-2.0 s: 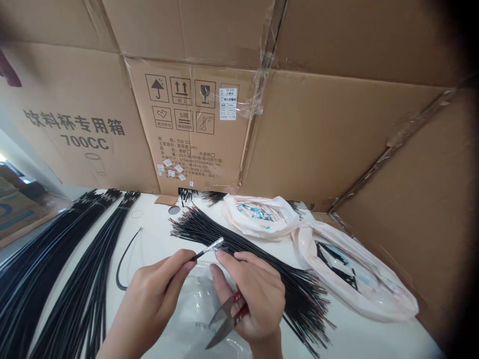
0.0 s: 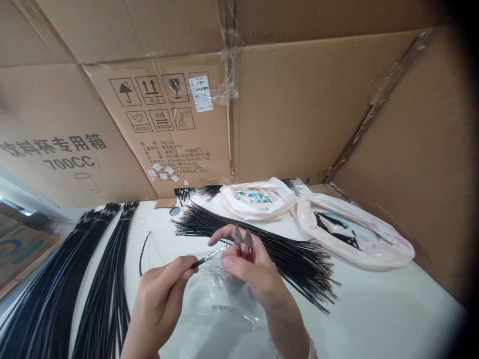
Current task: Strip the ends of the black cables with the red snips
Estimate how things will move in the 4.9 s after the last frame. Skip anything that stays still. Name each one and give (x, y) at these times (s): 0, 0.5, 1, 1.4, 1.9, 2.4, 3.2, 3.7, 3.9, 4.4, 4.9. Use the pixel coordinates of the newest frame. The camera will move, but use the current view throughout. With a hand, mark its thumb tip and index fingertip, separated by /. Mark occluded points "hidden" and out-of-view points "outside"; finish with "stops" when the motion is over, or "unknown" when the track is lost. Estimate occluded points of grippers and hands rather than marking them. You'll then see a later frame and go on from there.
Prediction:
red snips: (244, 245) (244, 245) (247, 249) (242, 241) (234, 250) (229, 262) (258, 278) (226, 248) (243, 242) (220, 299) (220, 292)
single black cable: (195, 264) (196, 268) (188, 268) (193, 268) (185, 291) (185, 311) (179, 284) (173, 269) (172, 270) (168, 272) (164, 275)
left hand: (189, 266)/(199, 270) (187, 266)/(200, 268) (190, 265)/(194, 265) (191, 269)/(201, 275) (183, 288)/(191, 303) (182, 308)/(188, 319) (184, 277)/(191, 288) (162, 316)/(174, 324) unknown
right hand: (217, 257)/(210, 245) (204, 275)/(200, 261) (199, 269)/(199, 255) (201, 273)/(209, 258) (194, 298)/(195, 278) (184, 310)/(200, 299) (211, 270)/(208, 265) (192, 273)/(199, 272) (207, 252)/(211, 256) outside/(197, 335) (176, 335)/(191, 333)

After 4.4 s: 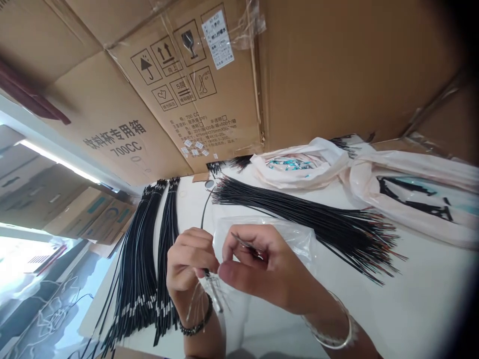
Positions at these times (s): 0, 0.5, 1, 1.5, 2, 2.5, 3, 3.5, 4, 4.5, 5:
red snips: (251, 247) (250, 241) (262, 241) (333, 254) (342, 352) outside (350, 312) (344, 307) (364, 314) (377, 318) (372, 321)
single black cable: (204, 225) (201, 226) (195, 241) (202, 245) (106, 285) (123, 300) (136, 286) (150, 274) (164, 269) (165, 269) (158, 275)
right hand: (207, 283)/(231, 271) (211, 265)/(226, 269) (218, 293)/(226, 267) (281, 285)/(269, 255) unknown

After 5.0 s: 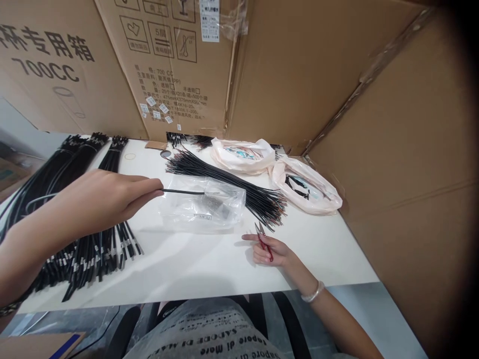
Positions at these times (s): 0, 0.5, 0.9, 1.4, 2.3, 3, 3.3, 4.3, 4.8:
red snips: (263, 241) (260, 239) (261, 242) (261, 241) (260, 241) (224, 200) (219, 203) hidden hidden
single black cable: (112, 190) (111, 193) (112, 192) (112, 193) (111, 193) (120, 168) (123, 157) hidden hidden
right hand: (257, 235)/(242, 239) (253, 232)/(239, 235) (253, 234)/(237, 237) (254, 234)/(238, 237) (254, 237)/(238, 245) (218, 203)/(220, 199) (218, 205)/(220, 200) (206, 201)/(201, 201) (208, 196)/(203, 197)

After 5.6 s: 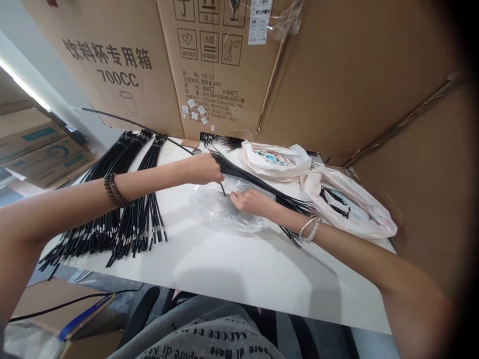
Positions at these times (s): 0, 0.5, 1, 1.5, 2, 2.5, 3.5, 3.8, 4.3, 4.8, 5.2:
single black cable: (180, 146) (182, 141) (185, 142) (190, 140) (184, 141) (183, 142) (199, 137) (201, 136) (203, 137) (206, 129) (211, 129)
left hand: (212, 174)/(210, 181) (210, 176)/(208, 182) (215, 176)/(211, 182) (215, 181)/(210, 185) (216, 183)/(211, 185) (216, 183)/(212, 186) (211, 179)/(207, 186) (212, 180)/(208, 186) (212, 178)/(209, 184) (216, 176)/(209, 181) (213, 173)/(208, 180)

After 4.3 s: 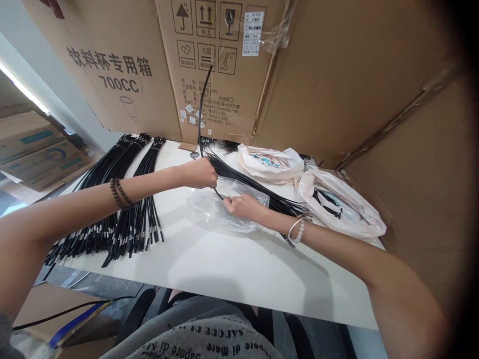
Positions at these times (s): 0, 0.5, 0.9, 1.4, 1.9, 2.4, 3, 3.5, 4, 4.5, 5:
single black cable: (200, 140) (203, 132) (207, 133) (207, 133) (198, 132) (188, 134) (177, 143) (173, 144) (171, 147) (169, 147) (144, 167)
left hand: (209, 180)/(206, 185) (212, 177)/(206, 182) (210, 174)/(204, 181) (210, 174)/(204, 182) (213, 174)/(206, 181) (213, 175)/(209, 181) (215, 177)/(213, 181) (216, 177)/(215, 180) (216, 177)/(215, 183) (213, 176)/(214, 180) (197, 173)/(202, 176)
right hand: (234, 201)/(229, 202) (239, 198)/(236, 199) (236, 199)/(231, 201) (237, 199)/(234, 200) (235, 201)/(231, 202) (235, 199)/(230, 200) (236, 198)/(231, 199) (237, 198)/(231, 198) (233, 200)/(230, 197) (231, 201)/(231, 196) (236, 199)/(238, 193)

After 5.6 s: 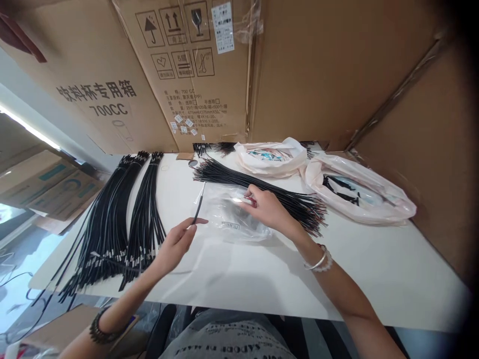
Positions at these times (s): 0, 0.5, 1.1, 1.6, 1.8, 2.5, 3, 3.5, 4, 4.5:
single black cable: (191, 225) (215, 252) (219, 229) (218, 224) (220, 222) (226, 216) stops
left hand: (198, 224)/(207, 223) (221, 233)/(230, 230) (223, 216)/(227, 224) (222, 213)/(226, 219) (224, 211)/(228, 220) (226, 215)/(227, 222) (229, 210)/(231, 221) (230, 211)/(233, 221) (228, 223)/(229, 216) (227, 219)/(229, 218)
right hand: (239, 204)/(245, 201) (236, 213)/(245, 212) (234, 208)/(244, 209) (233, 208)/(239, 211) (233, 206)/(240, 207) (234, 201)/(241, 203) (237, 201)/(244, 199) stops

